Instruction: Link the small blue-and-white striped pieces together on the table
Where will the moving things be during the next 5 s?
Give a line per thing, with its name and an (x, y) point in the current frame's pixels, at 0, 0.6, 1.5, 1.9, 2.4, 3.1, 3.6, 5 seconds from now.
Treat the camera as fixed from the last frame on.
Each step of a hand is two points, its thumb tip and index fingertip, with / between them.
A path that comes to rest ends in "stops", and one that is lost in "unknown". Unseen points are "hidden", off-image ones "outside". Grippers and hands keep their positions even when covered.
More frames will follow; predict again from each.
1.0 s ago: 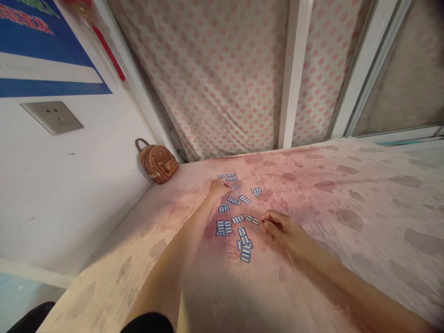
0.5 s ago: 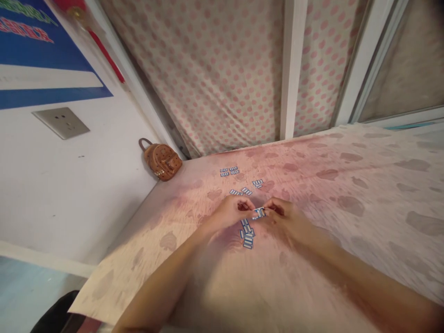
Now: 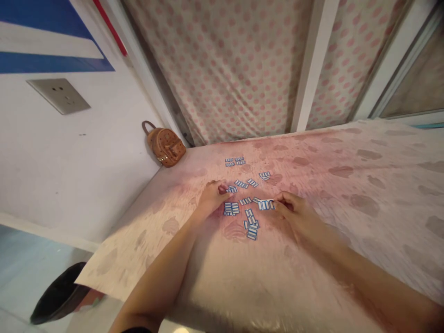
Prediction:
blue-and-white striped piece: (231, 189) (247, 192) (262, 203) (259, 202) (263, 203) (263, 206) (262, 202) (264, 205)
left hand: (229, 195)/(227, 191) (246, 194)/(243, 197) (264, 206)/(261, 210) (257, 205)/(256, 195) (264, 206)/(261, 206) (267, 211)/(264, 213) (261, 203)/(259, 205) (263, 205)/(261, 205)
right hand: (274, 202)/(276, 208) (273, 202)/(275, 208) (270, 202)/(274, 208) (273, 197)/(278, 200) (274, 201)/(277, 205) (273, 201)/(270, 203) (273, 199)/(278, 204) (269, 209)/(255, 201)

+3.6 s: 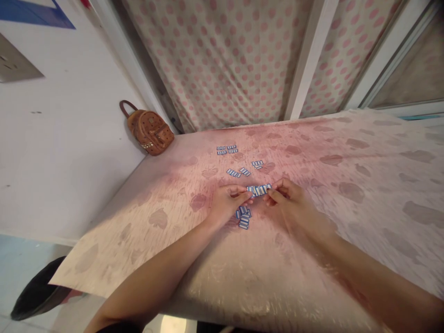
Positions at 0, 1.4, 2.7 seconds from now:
right hand: (266, 188)/(271, 193) (262, 198)/(248, 190) (265, 190)/(266, 197)

